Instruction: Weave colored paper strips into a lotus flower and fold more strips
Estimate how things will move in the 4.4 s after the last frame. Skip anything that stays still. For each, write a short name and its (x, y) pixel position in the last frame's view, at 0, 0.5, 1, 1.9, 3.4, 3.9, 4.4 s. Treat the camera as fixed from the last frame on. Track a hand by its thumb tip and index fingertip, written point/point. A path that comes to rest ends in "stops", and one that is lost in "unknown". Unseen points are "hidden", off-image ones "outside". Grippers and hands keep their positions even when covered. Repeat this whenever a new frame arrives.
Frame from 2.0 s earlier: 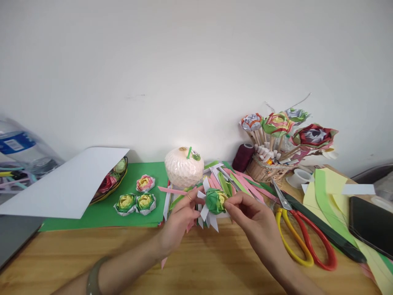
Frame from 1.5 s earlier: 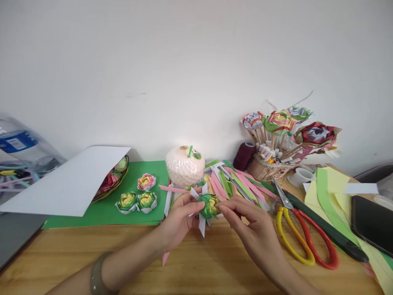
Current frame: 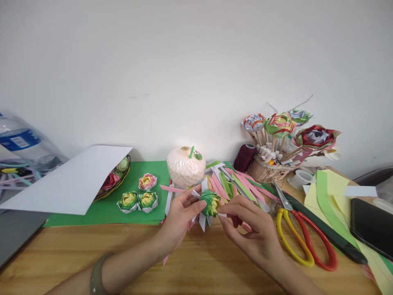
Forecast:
green and yellow paper lotus: (209, 204) (208, 203) (213, 207) (210, 204) (212, 215) (222, 208) (214, 199)
left hand: (209, 201)/(207, 184) (208, 202)/(203, 185) (214, 211)/(208, 190) (209, 204)/(204, 187) (202, 198)/(211, 195) (195, 187)/(212, 189) (204, 193)/(201, 185)
right hand: (224, 215)/(217, 216) (219, 208)/(217, 218) (227, 212)/(224, 219) (219, 208)/(216, 214) (227, 224)/(224, 206) (216, 214)/(217, 193) (213, 214)/(212, 185)

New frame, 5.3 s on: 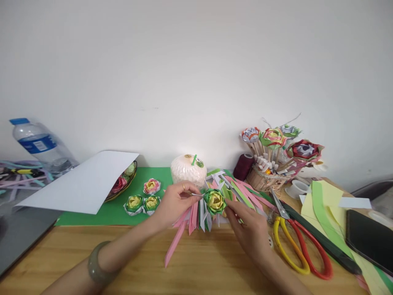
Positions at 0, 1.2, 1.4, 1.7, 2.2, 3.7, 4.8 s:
green and yellow paper lotus: (214, 202) (158, 173) stops
stack of multicolored folded paper strips: hidden hidden hidden hidden hidden (207, 208) (215, 207)
left hand: (200, 195)/(201, 196) (132, 153)/(140, 146) (136, 166)/(145, 161) (134, 173)/(150, 166) (174, 208)/(177, 209) (196, 210)/(208, 198) (210, 221)/(214, 212)
right hand: (228, 207)/(220, 201) (218, 216)/(210, 211) (215, 218)/(207, 215) (215, 219)/(207, 217) (208, 230)/(200, 217) (223, 202)/(222, 204) (215, 206)/(217, 219)

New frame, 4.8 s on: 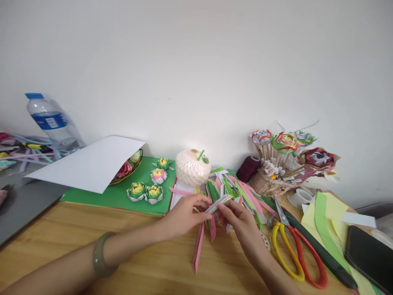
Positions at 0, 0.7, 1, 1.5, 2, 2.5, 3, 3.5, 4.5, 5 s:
stack of multicolored folded paper strips: (218, 204) (215, 208) (216, 210) (214, 215) (202, 208) (202, 206) (211, 219) (210, 216) (209, 213) (208, 213)
left hand: (211, 217)/(216, 208) (214, 213)/(213, 212) (216, 216)/(215, 217) (218, 229)/(213, 225) (209, 218)/(205, 218) (210, 212)/(207, 218) (218, 218)/(219, 238) (216, 224)/(216, 235) (220, 223)/(223, 218) (217, 213)/(222, 218)
right hand: (219, 203)/(218, 216) (219, 202)/(216, 211) (219, 203)/(220, 215) (218, 205)/(217, 215) (243, 190)/(239, 193) (214, 209)/(210, 208) (216, 207)/(215, 213) (219, 207)/(214, 198) (208, 229)/(214, 195) (207, 230)/(214, 192)

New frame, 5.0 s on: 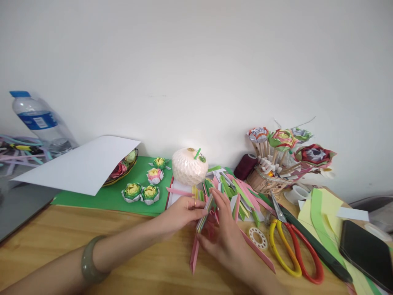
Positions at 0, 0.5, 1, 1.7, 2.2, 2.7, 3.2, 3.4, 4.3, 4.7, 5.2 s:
stack of multicolored folded paper strips: (205, 212) (209, 210) (207, 211) (210, 210) (208, 204) (210, 219) (205, 205) (205, 205) (196, 190) (193, 187) (205, 210)
long pink folded paper strip: (195, 252) (195, 252) (195, 252) (195, 252) (195, 252) (195, 252) (195, 252) (195, 252) (195, 252) (197, 252) (213, 208)
left hand: (214, 212)/(219, 218) (213, 225)/(211, 212) (212, 210)/(211, 211) (208, 219)/(219, 213) (199, 199)/(202, 212) (206, 221)/(208, 220) (206, 214)/(204, 209) (208, 212)/(202, 206) (203, 195)/(203, 191) (199, 187)/(201, 183) (212, 207)/(211, 212)
right hand: (204, 229)/(211, 191) (211, 206)/(216, 218) (214, 204)/(214, 218) (214, 206)/(211, 215) (221, 204)/(218, 210) (213, 212)/(219, 223) (206, 218)/(206, 211) (205, 218)/(206, 209) (207, 211)/(206, 226) (205, 248)/(201, 262) (213, 210)/(211, 206)

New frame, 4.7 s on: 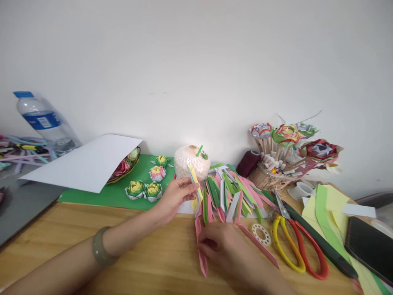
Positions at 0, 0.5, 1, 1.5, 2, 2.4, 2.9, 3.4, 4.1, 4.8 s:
stack of multicolored folded paper strips: (196, 184) (207, 207) (205, 209) (206, 217) (206, 216) (204, 215) (200, 219) (202, 239) (210, 243) (210, 243)
long pink folded paper strip: (201, 247) (216, 205) hidden hidden hidden hidden hidden hidden hidden hidden
pink and light green folded paper strips: hidden hidden hidden hidden hidden hidden hidden hidden (198, 213) (187, 168)
left hand: (201, 184)/(203, 180) (214, 204)/(214, 209) (217, 208)/(212, 217) (219, 220)/(208, 227) (219, 215)/(211, 221) (215, 210)/(210, 209) (198, 205)/(196, 206) (191, 238)/(191, 236) (205, 217)/(204, 222) (198, 170)/(200, 169)
right hand: (208, 244)/(204, 258) (216, 207)/(213, 203) (209, 216)/(200, 219) (196, 256)/(214, 187) (198, 249)/(209, 187) (200, 242)/(205, 190) (209, 231)/(203, 231) (212, 228)/(213, 235) (221, 209)/(224, 221) (210, 180)/(212, 192)

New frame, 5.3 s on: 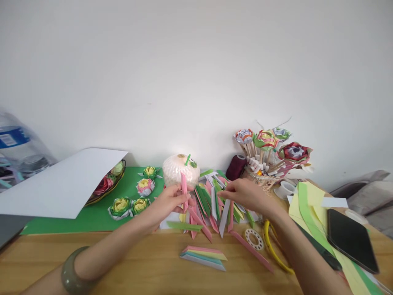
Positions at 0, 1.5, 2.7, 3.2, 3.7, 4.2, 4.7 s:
pink and light green folded paper strips: (184, 192) (189, 192) (180, 181) (181, 196) stops
yellow folded paper strip: (184, 211) (184, 211) (184, 211) (184, 211) (184, 211) (187, 208) (197, 198)
green folded paper strip: (185, 226) (185, 226) (185, 226) (181, 234) (180, 240) stops
left hand: (193, 193)/(194, 190) (197, 197)/(200, 196) (185, 180)/(187, 183) (181, 204)/(176, 210) (182, 201)/(176, 207) (184, 202)/(180, 205) (185, 200)/(182, 202)
right hand: (218, 193)/(231, 204) (203, 191)/(202, 200) (194, 199)/(189, 203) (198, 208)/(197, 214) (194, 213)/(194, 207) (193, 209)/(193, 212) (211, 196)/(208, 206)

